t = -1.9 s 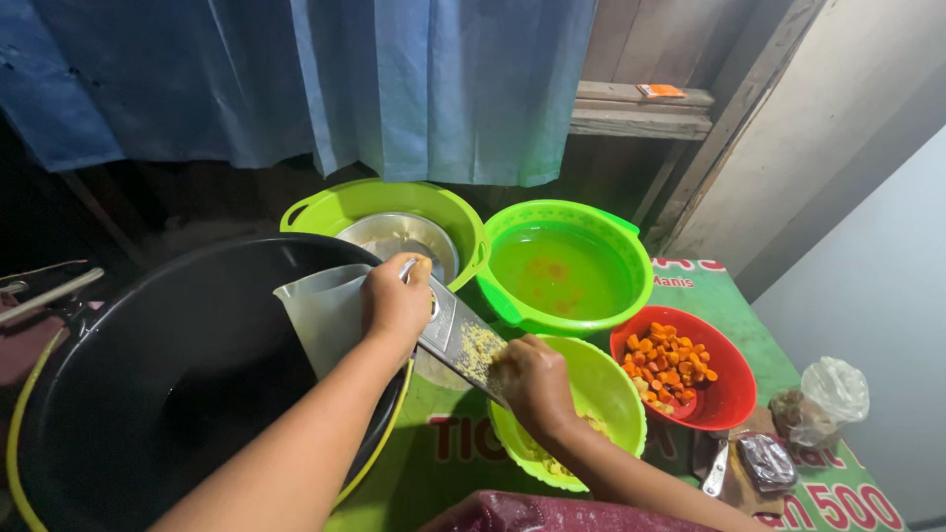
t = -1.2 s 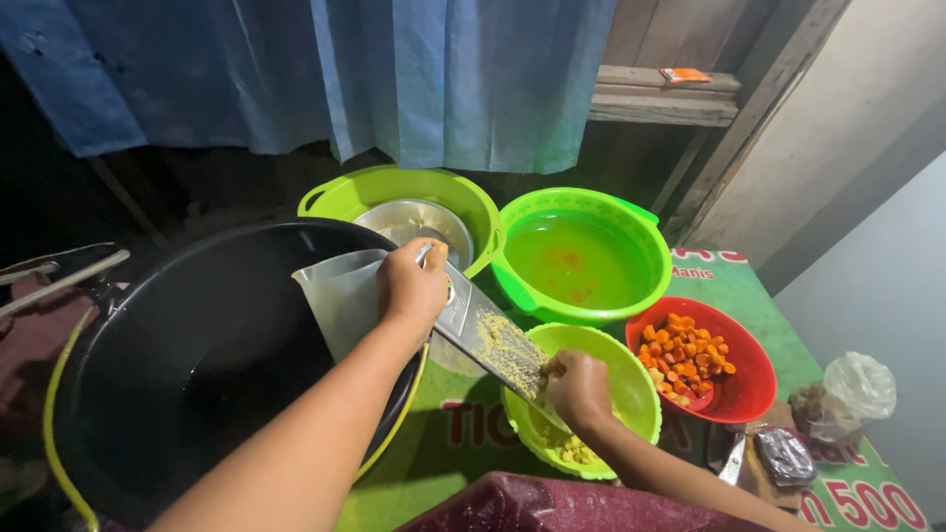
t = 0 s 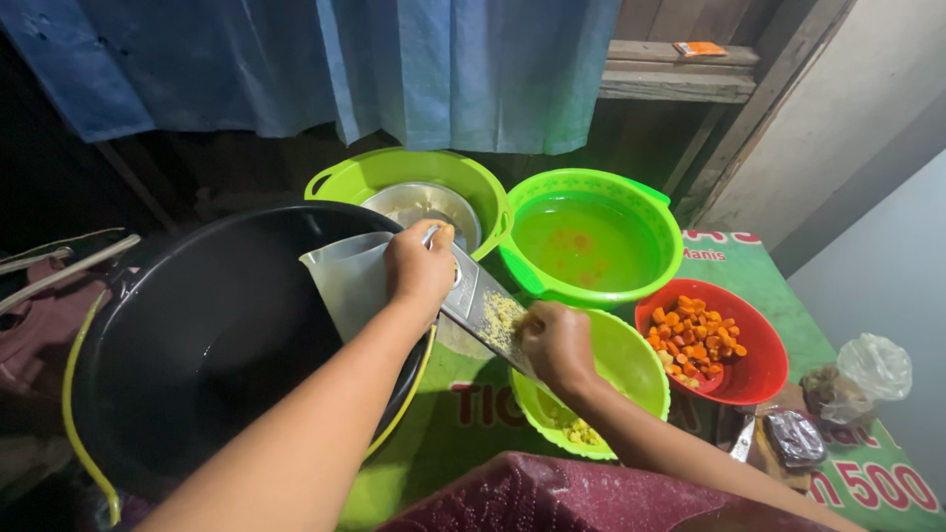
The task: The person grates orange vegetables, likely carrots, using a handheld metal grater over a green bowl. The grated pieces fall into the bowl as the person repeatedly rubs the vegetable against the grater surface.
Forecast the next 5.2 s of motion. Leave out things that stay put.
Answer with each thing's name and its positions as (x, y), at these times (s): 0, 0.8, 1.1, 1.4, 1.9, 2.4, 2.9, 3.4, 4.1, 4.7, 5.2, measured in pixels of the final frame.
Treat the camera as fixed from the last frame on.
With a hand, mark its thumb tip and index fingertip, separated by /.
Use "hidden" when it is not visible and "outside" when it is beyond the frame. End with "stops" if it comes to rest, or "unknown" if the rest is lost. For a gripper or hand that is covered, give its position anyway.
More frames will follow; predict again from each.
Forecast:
small pale ginger piece: (520, 325) (551, 350) (513, 326) (523, 305) (560, 350) (543, 340) (536, 330) (524, 322) (545, 339) (531, 329) (525, 323)
right hand: (531, 328)/(522, 326) (554, 346)/(547, 341) (530, 334)/(521, 329) (527, 304)/(526, 307) (563, 344)/(557, 343) (548, 339)/(542, 335) (544, 328)/(537, 323) (538, 329)/(523, 325) (554, 338)/(544, 332) (543, 331)/(536, 326) (536, 331)/(529, 326)

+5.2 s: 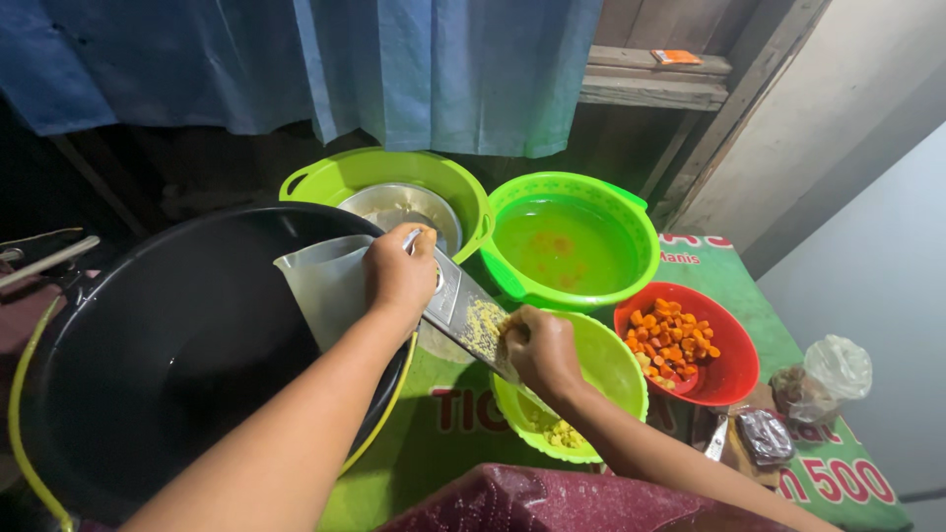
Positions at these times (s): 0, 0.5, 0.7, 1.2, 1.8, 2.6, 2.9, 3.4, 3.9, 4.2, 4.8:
small pale ginger piece: (507, 327) (510, 333) (531, 341) (534, 343) (510, 332) (529, 344) (509, 317) (527, 353) hidden hidden hidden
right hand: (517, 335)/(511, 330) (521, 338)/(510, 337) (535, 342)/(531, 336) (537, 347)/(533, 343) (519, 337)/(515, 334) (538, 349)/(533, 344) (525, 324)/(510, 313) (528, 365)/(525, 358) (539, 368)/(536, 326) (576, 387)/(573, 375) (637, 364)/(636, 357)

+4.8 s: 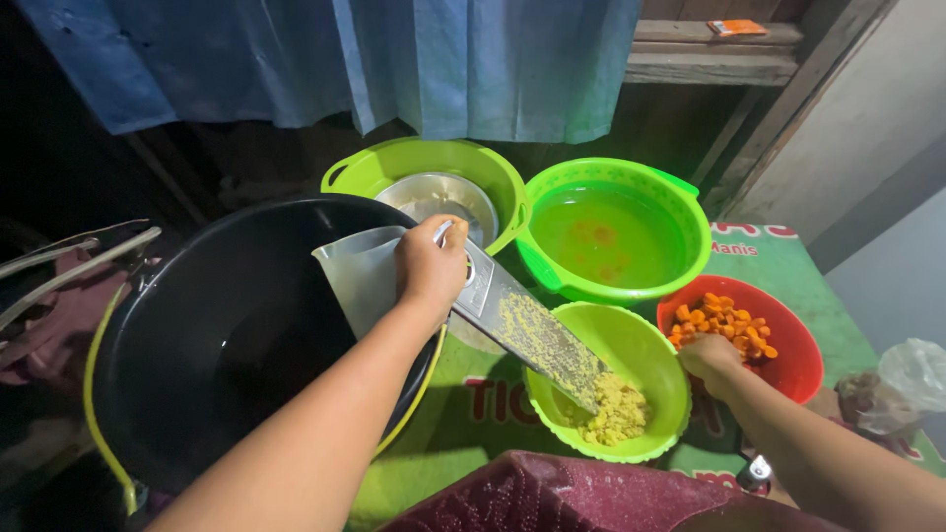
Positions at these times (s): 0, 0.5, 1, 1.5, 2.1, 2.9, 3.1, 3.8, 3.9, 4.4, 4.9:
pale ginger chunk: hidden hidden (518, 300) (523, 296) (526, 302) (526, 300) (532, 303) (585, 345) (558, 323) (571, 344) (558, 317)
right hand: (679, 360)/(679, 352) (694, 338)/(702, 336) (533, 309)/(531, 301) (533, 310)/(531, 303) (530, 314)/(533, 311) (532, 313)/(530, 309) (531, 315)/(534, 313) (578, 347)/(580, 348) (554, 320)/(555, 315) (562, 341)/(565, 345) (555, 313)/(558, 312)

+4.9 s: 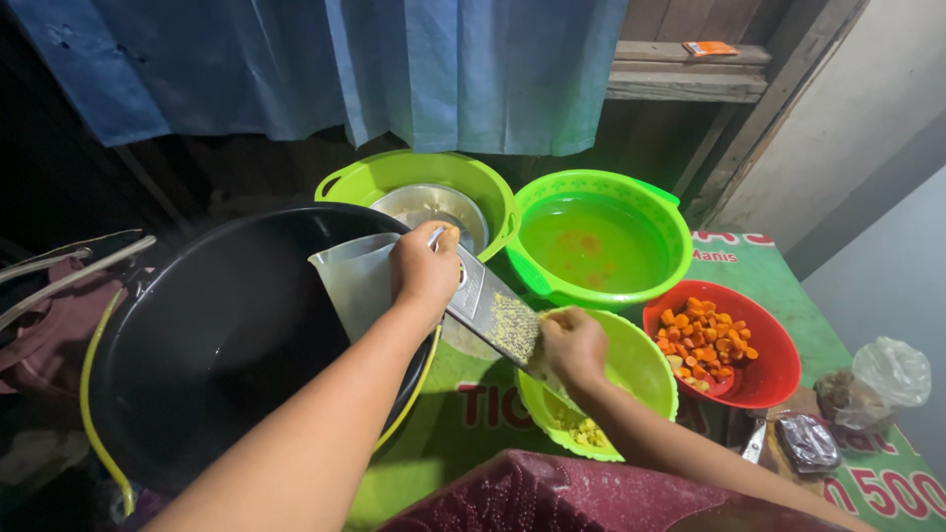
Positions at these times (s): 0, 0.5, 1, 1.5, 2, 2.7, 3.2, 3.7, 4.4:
pale ginger chunk: (548, 324) (502, 301) (512, 308) (520, 313) (525, 317) (521, 307) (524, 315) (536, 328) (558, 340)
right hand: (546, 320)/(548, 319) (515, 317)/(503, 306) (531, 326)/(518, 310) (520, 322)/(520, 316) (523, 324)/(526, 320) (526, 317)/(521, 306) (523, 320)/(527, 317) (533, 333)/(535, 333) (548, 339)/(548, 339)

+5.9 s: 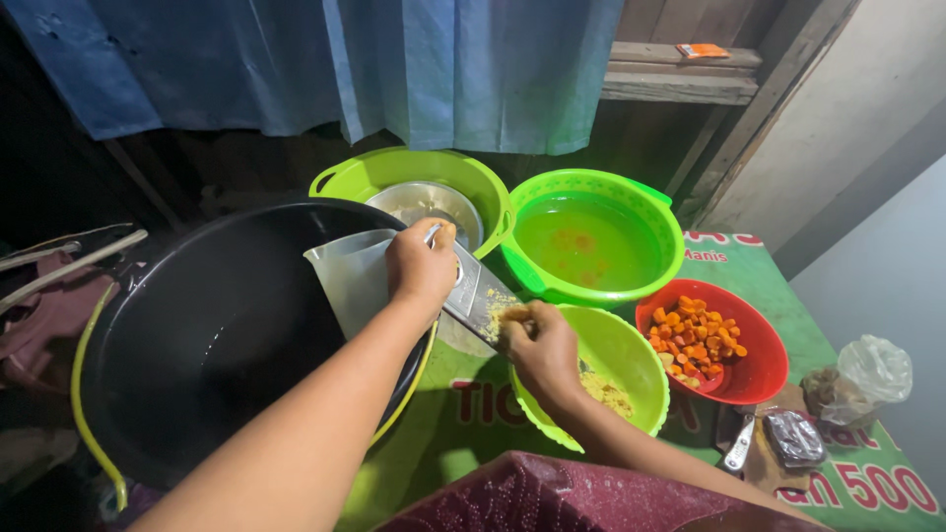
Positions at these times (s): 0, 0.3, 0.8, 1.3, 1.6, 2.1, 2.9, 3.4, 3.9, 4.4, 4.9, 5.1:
pale ginger chunk: (514, 315) (556, 348) (556, 340) (556, 329) (496, 288) (511, 297) (544, 323) (524, 326) (558, 326) (541, 320) (554, 330) (508, 289)
right hand: (510, 327)/(510, 325) (545, 350)/(548, 347) (539, 342)/(552, 344) (542, 326)/(544, 325) (496, 300)/(496, 295) (511, 307)/(512, 300) (537, 329)/(536, 324) (513, 340)/(515, 332) (555, 335)/(556, 318) (536, 322)/(537, 317) (548, 335)/(546, 329) (512, 303)/(502, 290)

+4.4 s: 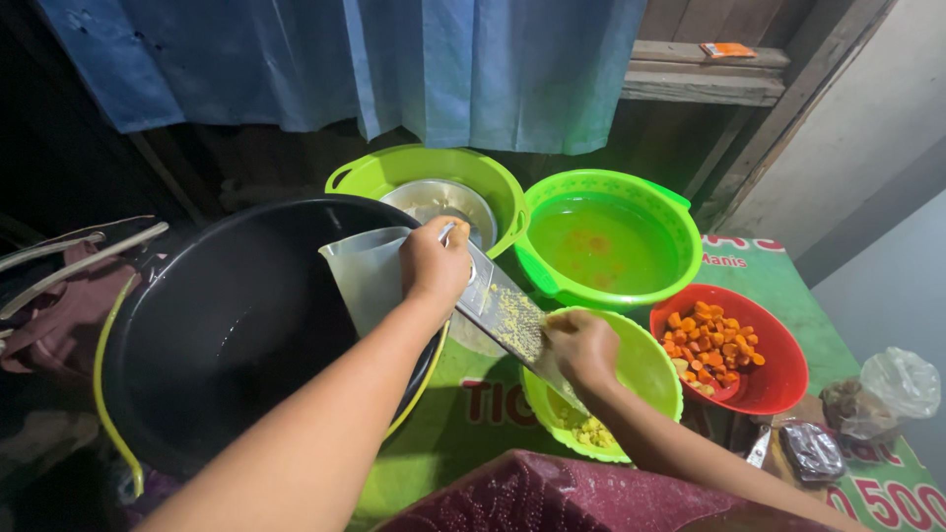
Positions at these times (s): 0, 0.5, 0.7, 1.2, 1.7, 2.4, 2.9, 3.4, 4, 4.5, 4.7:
pale ginger chunk: (554, 324) (568, 334) (522, 292) (519, 291) (517, 294) (535, 307) (530, 303) (520, 302) (530, 306) (517, 298) (564, 327)
right hand: (549, 325)/(550, 320) (561, 339)/(560, 332) (526, 306)/(516, 292) (527, 311)/(516, 294) (527, 311)/(517, 298) (535, 317)/(532, 308) (534, 317)/(527, 306) (532, 316)/(519, 300) (534, 314)/(528, 307) (521, 309)/(513, 297) (549, 331)/(552, 326)

